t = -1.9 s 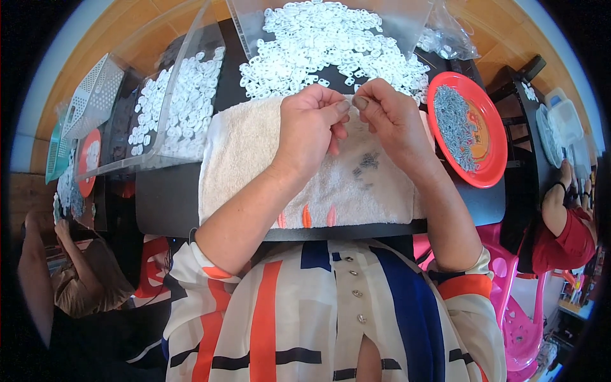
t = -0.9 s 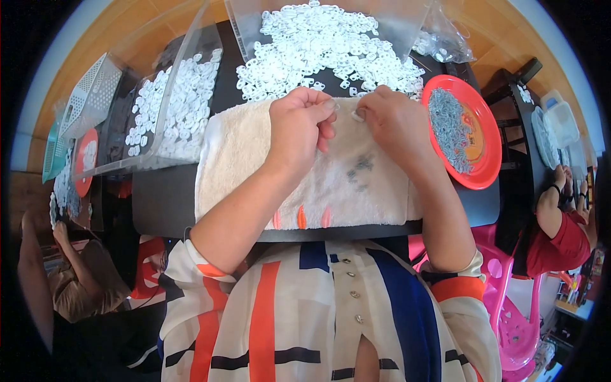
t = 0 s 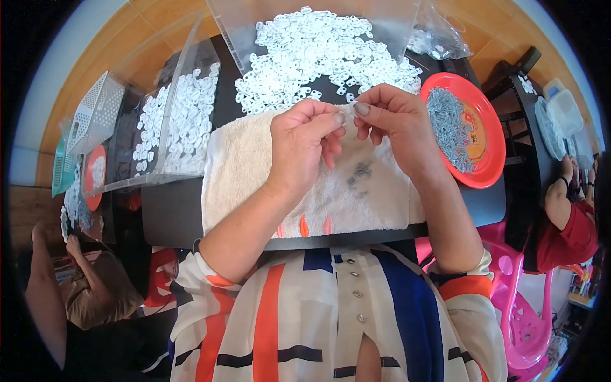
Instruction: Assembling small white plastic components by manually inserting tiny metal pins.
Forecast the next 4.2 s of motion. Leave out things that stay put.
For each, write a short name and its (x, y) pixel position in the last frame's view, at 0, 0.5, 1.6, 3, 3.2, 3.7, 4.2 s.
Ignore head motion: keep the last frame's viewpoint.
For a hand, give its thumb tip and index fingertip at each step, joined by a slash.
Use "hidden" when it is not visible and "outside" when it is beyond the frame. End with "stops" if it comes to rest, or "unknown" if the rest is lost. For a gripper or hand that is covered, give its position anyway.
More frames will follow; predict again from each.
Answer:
small white plastic piece: (342, 113) (347, 110) (351, 123) (349, 142) (351, 131) stops
small white plastic piece: (353, 106) (351, 105) (355, 114) (350, 138) (351, 127) stops
left hand: (338, 115)/(341, 117) (342, 114)/(344, 112) (360, 131)/(359, 104) (364, 149)/(354, 138) (366, 142)/(356, 126) (360, 138)/(352, 122) (361, 137)/(355, 129)
right hand: (361, 105)/(357, 110) (358, 108)/(357, 115) (366, 112)/(364, 121) (359, 128)/(361, 137) (361, 120)/(361, 131) stops

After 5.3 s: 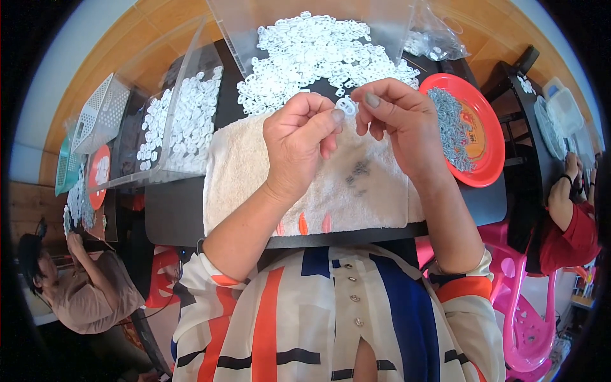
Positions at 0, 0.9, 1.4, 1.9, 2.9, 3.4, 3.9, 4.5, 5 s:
small white plastic piece: (345, 108) (351, 112) (347, 120) (343, 123) (345, 121) (334, 68) hidden hidden hidden
small white plastic piece: (347, 104) (352, 105) (347, 117) (344, 121) (346, 119) (333, 66) hidden hidden hidden
left hand: (335, 113)/(335, 116) (352, 118)/(347, 102) (355, 130)/(348, 110) (355, 134)/(348, 116) (356, 133)/(347, 113) (339, 114)/(327, 93) (318, 98)/(314, 92) (308, 95)/(307, 90) (314, 97)/(314, 92)
right hand: (369, 96)/(357, 98) (364, 102)/(357, 109) (359, 109)/(356, 120) (356, 111)/(354, 124) (357, 110)/(353, 120) (330, 62)/(325, 71) (197, 45)/(199, 45) (349, 88)/(347, 85) (349, 89)/(350, 85)

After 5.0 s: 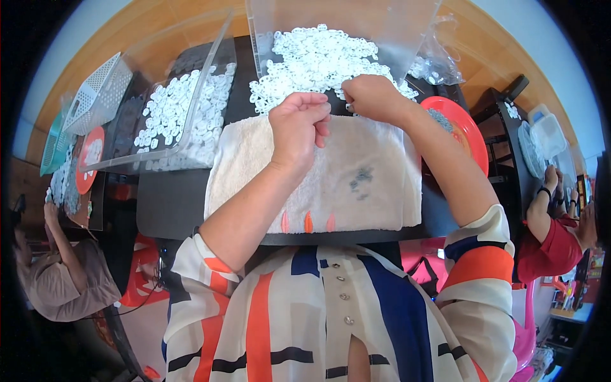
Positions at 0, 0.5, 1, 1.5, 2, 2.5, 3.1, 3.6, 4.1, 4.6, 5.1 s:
small white plastic piece: (343, 94) (350, 107) (353, 118) (351, 119) (355, 123) (351, 119) (350, 121) (350, 118) (347, 121) (355, 118) (356, 118)
left hand: (327, 106)/(327, 101) (349, 114)/(348, 111) (351, 118)/(350, 117) (346, 115)/(346, 114) (350, 124)/(354, 121) (344, 118)/(348, 116) (347, 122)/(350, 114) (345, 115)/(347, 117) (342, 119)/(344, 120) (350, 121)/(352, 123) unknown
right hand: (354, 102)/(355, 99) (357, 110)/(356, 113) (360, 117)/(358, 123) (366, 168)/(362, 162) (360, 190)/(361, 187) (361, 130)/(365, 128) (356, 125)/(356, 126) (359, 118)/(356, 120) (371, 131)/(368, 126) (366, 126)/(360, 119) (365, 126)/(361, 116)

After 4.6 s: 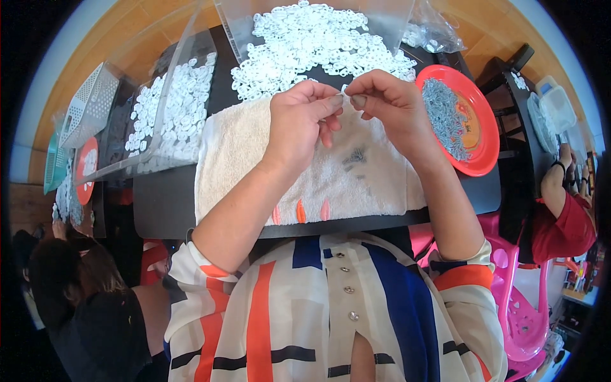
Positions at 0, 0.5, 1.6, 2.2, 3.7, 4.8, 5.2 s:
small white plastic piece: (344, 93) (344, 93) (342, 92) (345, 90) (363, 110) (321, 90) (326, 91)
tiny metal pin: (347, 97) (346, 97) (341, 99) (345, 96) (371, 112) hidden hidden
right hand: (357, 101)/(350, 94) (356, 101)/(350, 90) (351, 97)/(348, 87) (353, 96)/(356, 95) (298, 68)/(293, 65) (358, 94)/(356, 88) (344, 102)/(342, 96)

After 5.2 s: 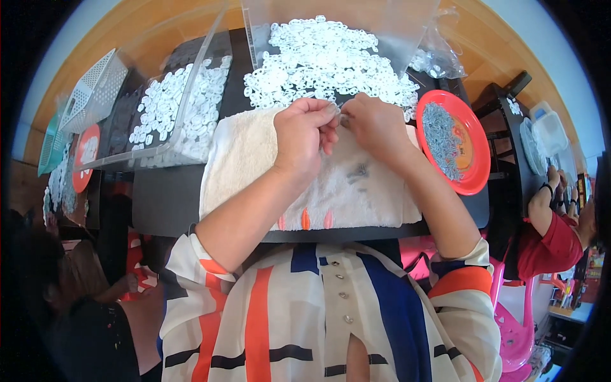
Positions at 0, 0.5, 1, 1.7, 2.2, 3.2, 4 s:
small white plastic piece: (337, 108) (344, 106) (345, 107) (349, 110) (359, 116) (359, 128) (190, 16)
small white plastic piece: (353, 109) (362, 99) (359, 103) (355, 106) (364, 107) (360, 124) (190, 14)
left hand: (331, 108)/(332, 109) (341, 107)/(342, 108) (342, 109)/(343, 110) (346, 112)/(346, 112) (356, 115)/(358, 103) (366, 135)/(362, 119) (313, 90)/(315, 90)
right hand: (351, 119)/(349, 113) (367, 100)/(364, 102) (364, 105)/(359, 106) (364, 109)/(359, 114) (372, 108)/(367, 115) (372, 121)/(366, 133) (205, 12)/(207, 16)

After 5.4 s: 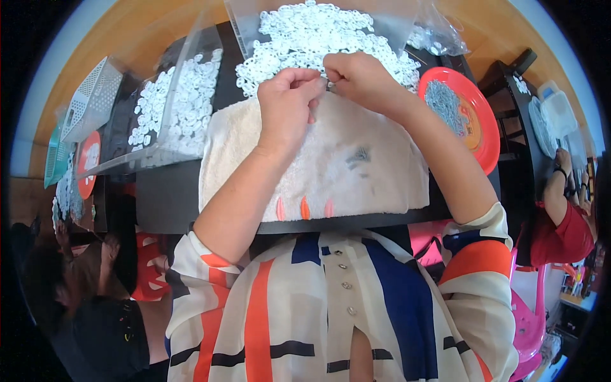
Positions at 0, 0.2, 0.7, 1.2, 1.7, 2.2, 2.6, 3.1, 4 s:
small white plastic piece: (326, 80) (345, 92) hidden hidden hidden hidden (357, 95) (355, 102) (355, 107)
left hand: (324, 81)/(322, 79) (340, 87)/(337, 88) (347, 113)/(345, 115) (350, 127)/(346, 126) (366, 122)/(363, 120) (359, 106)/(359, 105) (353, 100)/(355, 100) (350, 102)/(350, 102) (352, 106)/(352, 106)
right hand: (340, 83)/(343, 80) (345, 92)/(347, 87) (384, 142)/(380, 134) (376, 144)/(373, 139) (384, 111)/(379, 108) (384, 102)/(379, 97) (375, 102)/(366, 94) (365, 107)/(360, 98) (364, 110)/(360, 104)

